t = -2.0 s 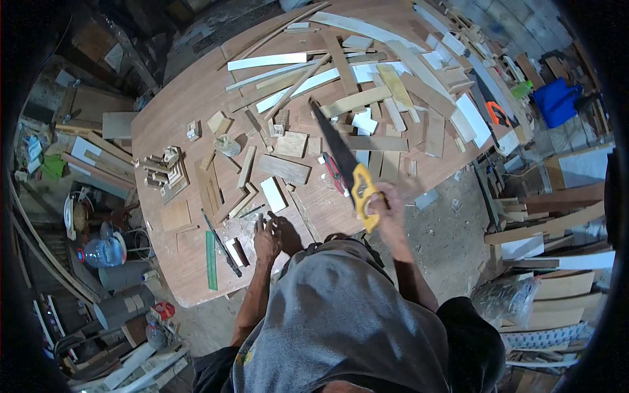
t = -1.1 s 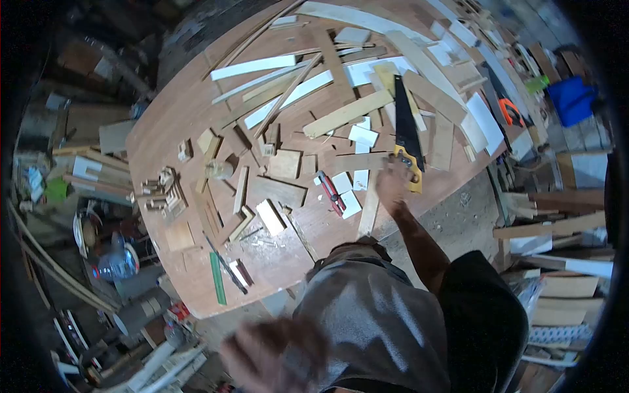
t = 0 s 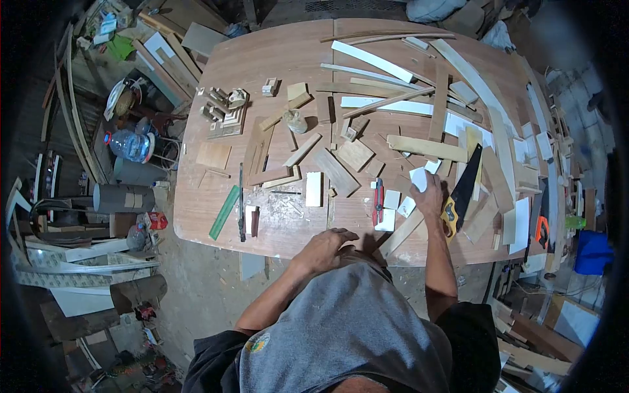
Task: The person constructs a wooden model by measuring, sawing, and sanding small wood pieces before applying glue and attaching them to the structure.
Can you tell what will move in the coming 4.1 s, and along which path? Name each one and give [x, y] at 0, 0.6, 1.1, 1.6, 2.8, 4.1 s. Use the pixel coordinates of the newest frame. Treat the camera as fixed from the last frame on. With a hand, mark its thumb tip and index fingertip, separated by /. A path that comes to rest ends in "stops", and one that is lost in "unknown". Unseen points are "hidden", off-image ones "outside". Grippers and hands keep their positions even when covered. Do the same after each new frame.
short white rectangular wood piece: [419, 179] [321, 213] [308, 218] [298, 222] stops
small thin wood strip: hidden hidden hidden hidden [264, 217] [237, 218]
left hand: [351, 248]/[355, 237] [320, 211]/[325, 207] unknown
right hand: [417, 186]/[426, 169] [394, 281]/[384, 259] unknown

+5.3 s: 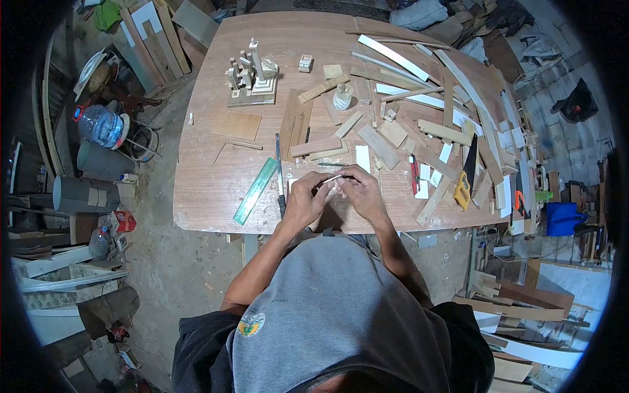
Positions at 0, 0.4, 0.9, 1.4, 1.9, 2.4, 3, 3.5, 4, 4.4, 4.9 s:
small thin wood strip: [330, 179] [329, 184] [322, 191] [326, 207] [333, 214] [348, 205] [361, 216] [365, 204] hidden hidden hidden
left hand: [330, 184]/[331, 177] [330, 189]/[329, 180] [329, 193]/[329, 189] [323, 208]/[322, 209] [334, 213]/[335, 216] [353, 205]/[355, 205] [376, 211]/[375, 214] [381, 202]/[379, 206] [379, 203]/[375, 205] [348, 212]/[342, 213] [345, 206]/[340, 208]
right hand: [340, 182]/[336, 172] [336, 189]/[334, 177] [333, 193]/[334, 182] [330, 209]/[326, 203] [339, 215]/[339, 209] [359, 204]/[358, 201] [380, 205]/[378, 204] [389, 200]/[388, 202] [395, 190]/[391, 189] [434, 143]/[432, 135] [427, 125]/[426, 115]

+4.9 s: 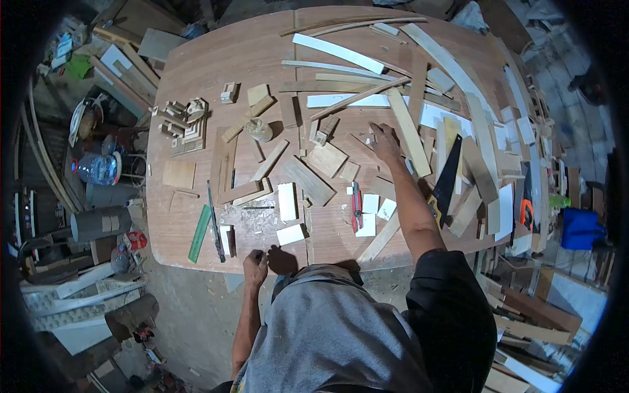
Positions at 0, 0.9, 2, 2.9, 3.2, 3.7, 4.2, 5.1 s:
small wooden tower piece: [326, 131] [315, 129] [318, 173] [327, 163] [308, 212] [227, 191] [205, 108] [198, 89]
pale square wooden stick: [313, 131] [313, 131] [311, 211] [299, 143] [299, 143] hidden hidden hidden
left hand: [264, 254]/[262, 254] [261, 245]/[257, 239] [285, 219]/[281, 204] [242, 305]/[238, 300] [195, 254]/[188, 251] [191, 212]/[167, 221] [194, 212]/[168, 221] [196, 214]/[169, 220]
right hand: [376, 139]/[373, 126] [307, 137]/[318, 125] [312, 229]/[305, 228] [331, 172]/[333, 160] [306, 215]/[311, 202] [233, 193]/[237, 182] [205, 98]/[206, 93] [194, 82]/[195, 80]

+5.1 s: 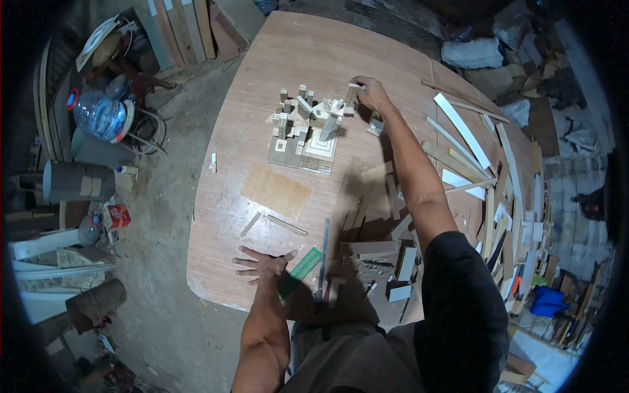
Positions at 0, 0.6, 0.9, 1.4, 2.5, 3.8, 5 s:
small wooden tower piece: [351, 97] [345, 100] [343, 97] [340, 100] [323, 91] stops
right hand: [357, 88]/[353, 83] [355, 99]/[349, 93] [348, 96]/[342, 86] [348, 93]/[341, 84] [337, 88]/[327, 74] [317, 94]/[323, 87] [317, 100]/[327, 92]

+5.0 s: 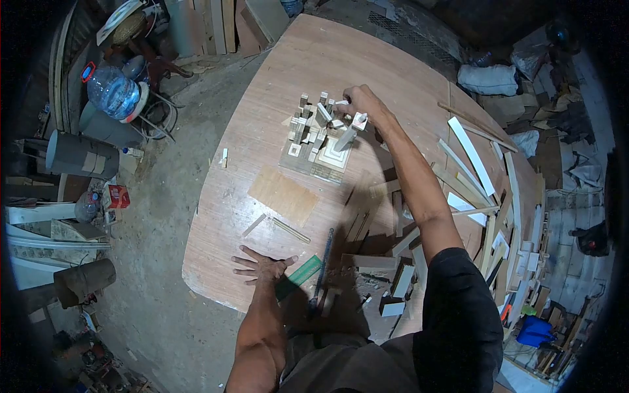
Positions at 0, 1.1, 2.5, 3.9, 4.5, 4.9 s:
small wooden tower piece: [343, 106] [372, 141] [361, 144] [342, 108] stops
right hand: [338, 109]/[348, 103] [377, 131]/[376, 132] [365, 148]/[370, 142] [343, 107]/[342, 100] [346, 101]/[346, 97] [345, 101]/[343, 92]

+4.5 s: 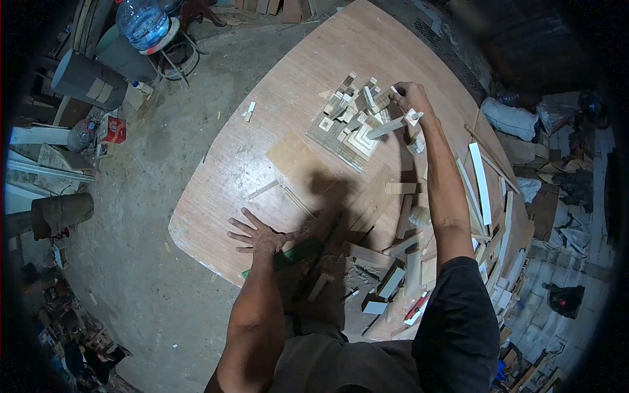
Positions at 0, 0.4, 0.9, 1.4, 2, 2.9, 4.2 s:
right hand: [395, 94]/[394, 90] [393, 94]/[393, 84] [391, 98]/[385, 87] [392, 99]/[384, 89] [391, 103]/[384, 94] [389, 105]/[384, 93] [387, 106]/[381, 89]

